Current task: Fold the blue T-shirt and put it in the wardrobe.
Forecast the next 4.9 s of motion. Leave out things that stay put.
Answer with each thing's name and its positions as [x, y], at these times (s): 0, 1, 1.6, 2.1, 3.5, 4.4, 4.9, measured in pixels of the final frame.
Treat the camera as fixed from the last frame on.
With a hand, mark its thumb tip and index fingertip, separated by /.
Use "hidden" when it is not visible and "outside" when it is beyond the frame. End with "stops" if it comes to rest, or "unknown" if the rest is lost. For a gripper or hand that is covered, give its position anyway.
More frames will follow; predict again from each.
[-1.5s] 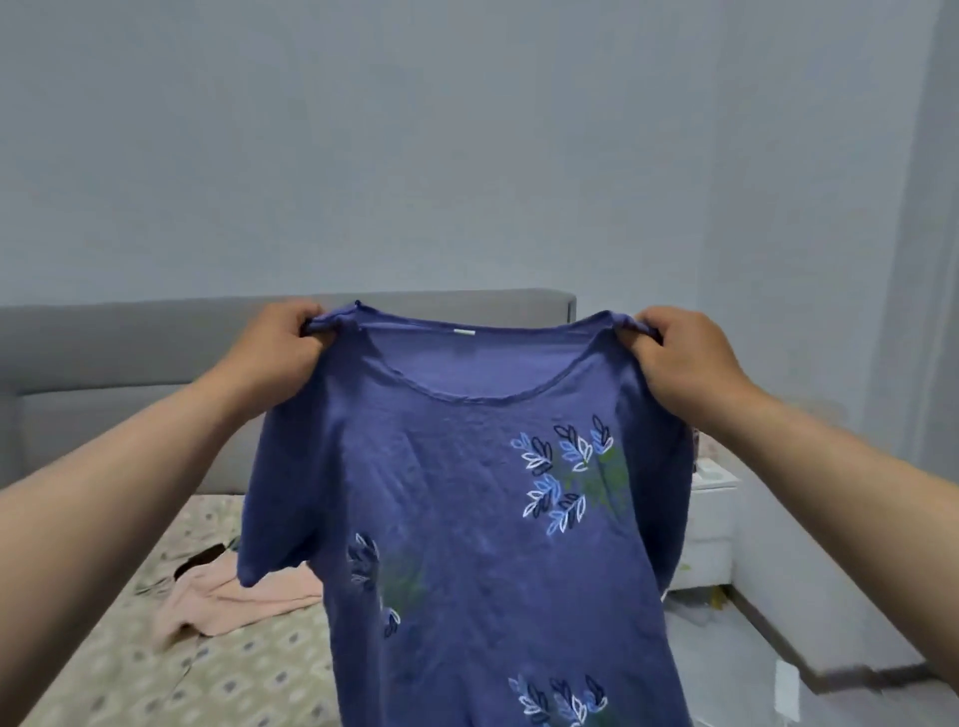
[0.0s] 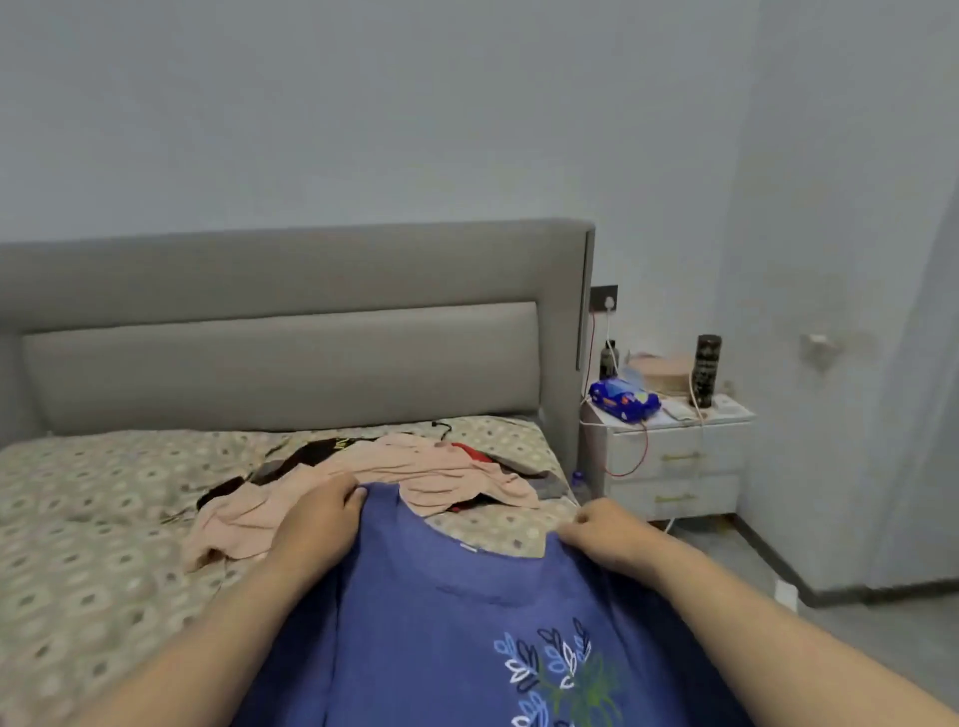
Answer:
blue T-shirt with leaf embroidery: [479, 652] [462, 648] [469, 648] [451, 657] [445, 650] [445, 646] [449, 637]
left hand: [360, 488]/[357, 513] [449, 621]/[424, 604] [449, 652]/[426, 630] [389, 611]/[367, 610] [414, 611]/[399, 591] [419, 616]/[401, 586] [420, 617]/[401, 587]
right hand: [565, 533]/[588, 552] [566, 600]/[568, 599] [592, 547]/[602, 540] [488, 646]/[498, 629] [485, 649]/[494, 626] [606, 575]/[611, 581] [596, 574]/[600, 559]

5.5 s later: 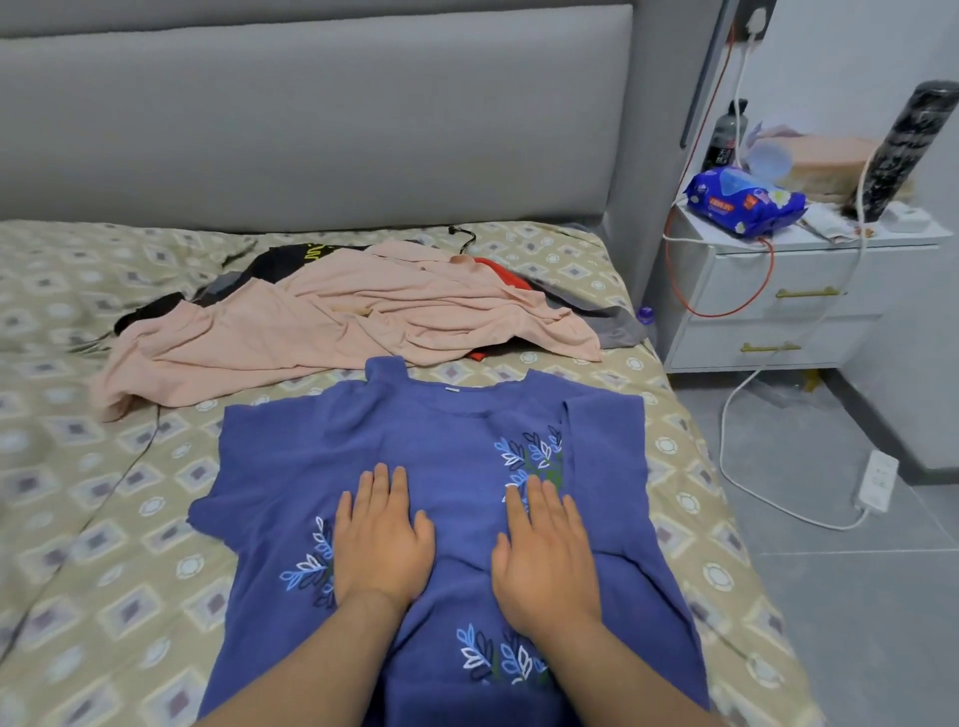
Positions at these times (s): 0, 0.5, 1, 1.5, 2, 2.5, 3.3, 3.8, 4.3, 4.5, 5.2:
blue T-shirt with leaf embroidery: [457, 547] [449, 553] [445, 541] [454, 553] [450, 587] [450, 587] [445, 674] outside outside outside outside
left hand: [417, 502]/[394, 458] [225, 465]/[186, 479] [211, 472]/[219, 468] [356, 424]/[346, 442] [382, 522]/[356, 481] outside/[313, 674] outside outside outside outside outside
right hand: [501, 552]/[513, 529] [502, 544]/[516, 513] [503, 540]/[517, 509] [501, 539]/[515, 505] [488, 525]/[508, 473] outside/[612, 709] outside outside outside outside outside

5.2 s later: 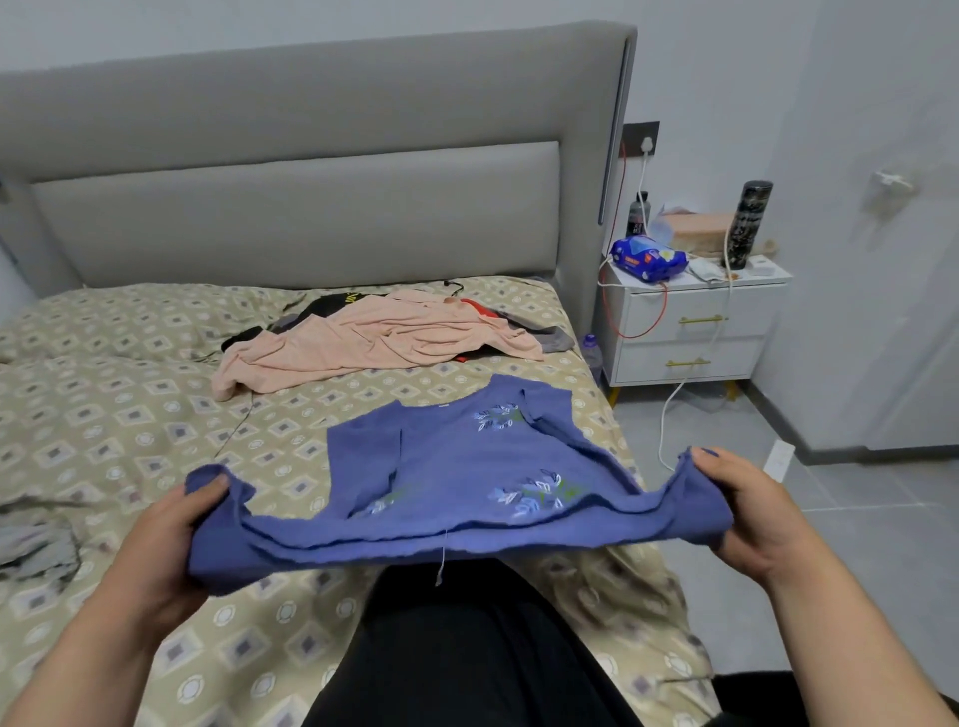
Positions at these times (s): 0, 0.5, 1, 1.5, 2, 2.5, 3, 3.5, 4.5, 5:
blue T-shirt with leaf embroidery: [453, 487] [457, 502] [463, 456] [466, 464] [462, 424] [456, 463] [468, 488] [451, 487] [401, 474] [390, 501]
left hand: [228, 477]/[240, 491] [257, 489]/[252, 503] [310, 392]/[298, 378] [346, 516]/[341, 542] [276, 404]/[273, 387] [295, 372]/[308, 361] [414, 442]/[396, 418] [483, 472]/[476, 469] [374, 389]/[369, 395] [352, 522]/[334, 539]
right hand: [681, 455]/[680, 473] [669, 450]/[687, 470] [592, 364]/[590, 352] [593, 503]/[606, 523] [653, 381]/[662, 351] [599, 354]/[591, 342] [578, 447]/[579, 440] [590, 507]/[585, 496] [384, 484]/[375, 446] [487, 539]/[487, 547]

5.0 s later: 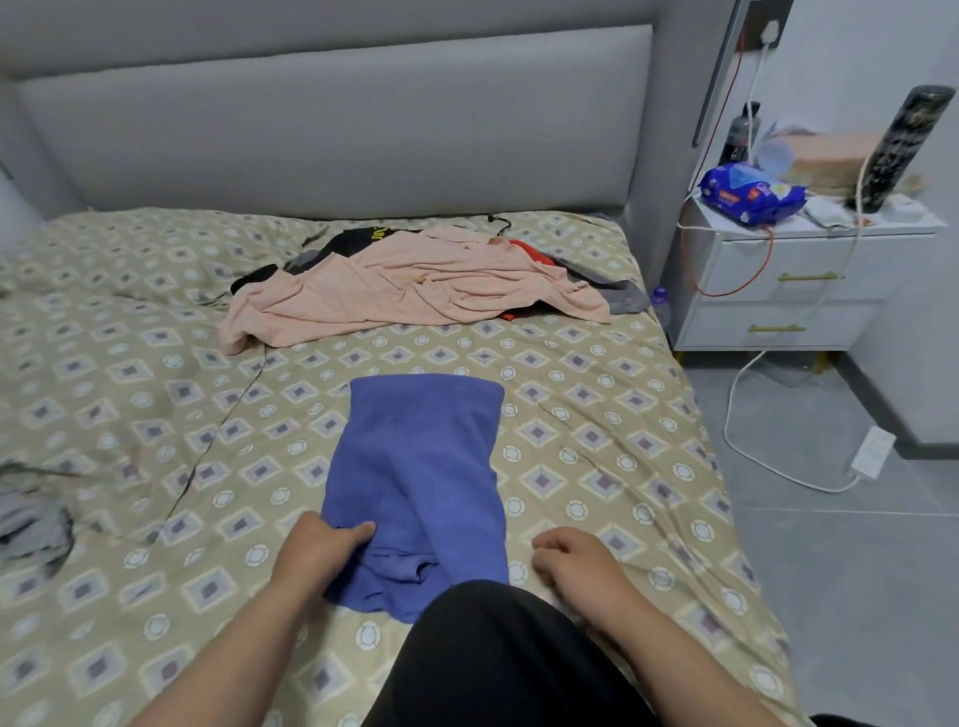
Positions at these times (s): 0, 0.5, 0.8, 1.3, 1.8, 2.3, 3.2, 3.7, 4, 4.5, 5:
blue T-shirt with leaf embroidery: [420, 487] [417, 485] [465, 476] [445, 523] [437, 474] [442, 487] [647, 501] [951, 344] outside hidden hidden
left hand: [374, 524]/[353, 539] [342, 558]/[346, 544] [426, 557]/[411, 534] [339, 607]/[355, 552] [332, 448]/[315, 440] [363, 527]/[352, 512] [560, 445]/[573, 436] [829, 293]/[840, 275] outside outside unknown
right hand: [542, 567]/[542, 576] [493, 541]/[487, 544] [583, 522]/[578, 521] [568, 568]/[536, 559] [513, 474]/[529, 415] [543, 523]/[538, 508] [751, 494]/[727, 492] outside outside unknown

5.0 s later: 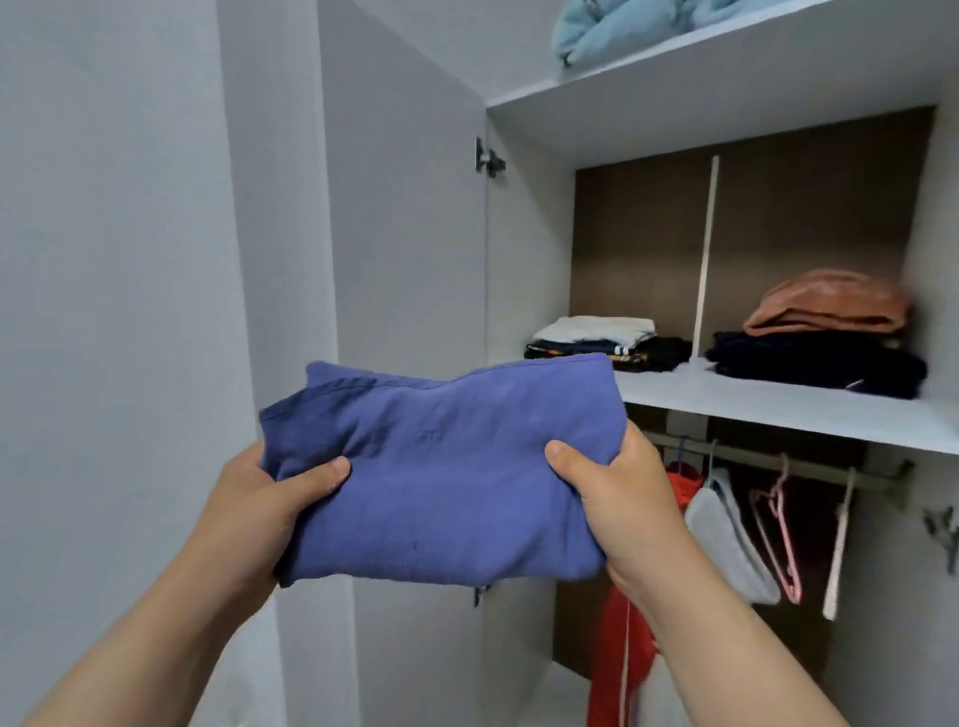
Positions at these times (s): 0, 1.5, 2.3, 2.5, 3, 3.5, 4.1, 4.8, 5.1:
blue T-shirt with leaf embroidery: [447, 472] [611, 285] [600, 322] [604, 331] [603, 332] [597, 320] [597, 320] hidden hidden
left hand: [360, 467]/[350, 431] [567, 282]/[572, 279] [595, 296]/[592, 292] [602, 318]/[601, 321] [601, 319]/[599, 323] [558, 347]/[557, 349] [449, 365]/[440, 350] outside unknown
right hand: [548, 445]/[557, 408] [654, 275]/[653, 266] [615, 298]/[624, 288] [608, 322]/[617, 319] [612, 322]/[621, 320] [641, 347]/[645, 357] [514, 359]/[499, 346] [97, 540]/[49, 527] outside

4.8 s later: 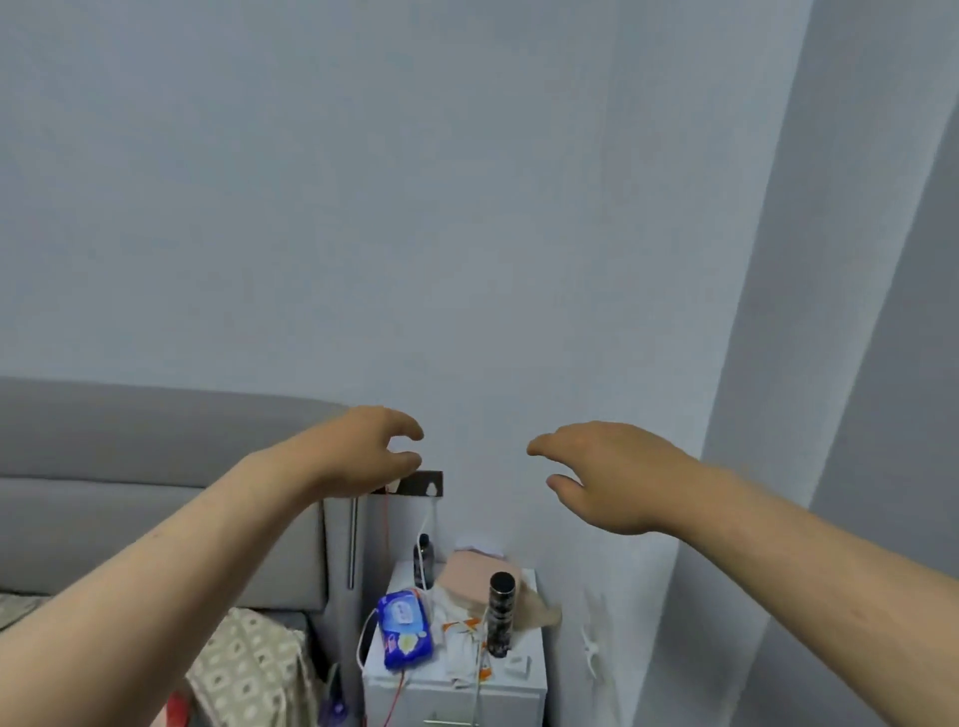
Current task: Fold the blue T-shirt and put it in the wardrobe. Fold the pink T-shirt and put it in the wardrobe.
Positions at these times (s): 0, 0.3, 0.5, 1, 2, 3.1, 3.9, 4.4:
pink T-shirt: [159, 717] [159, 717] [159, 717] [159, 717] [18, 717] outside outside outside
left hand: [414, 457]/[420, 434] [153, 555]/[167, 523] outside/[21, 600] [22, 676]/[27, 649] outside outside outside outside
right hand: [547, 462]/[521, 433] [336, 515]/[320, 482] [241, 549]/[231, 518] [190, 596]/[183, 580] outside outside outside outside

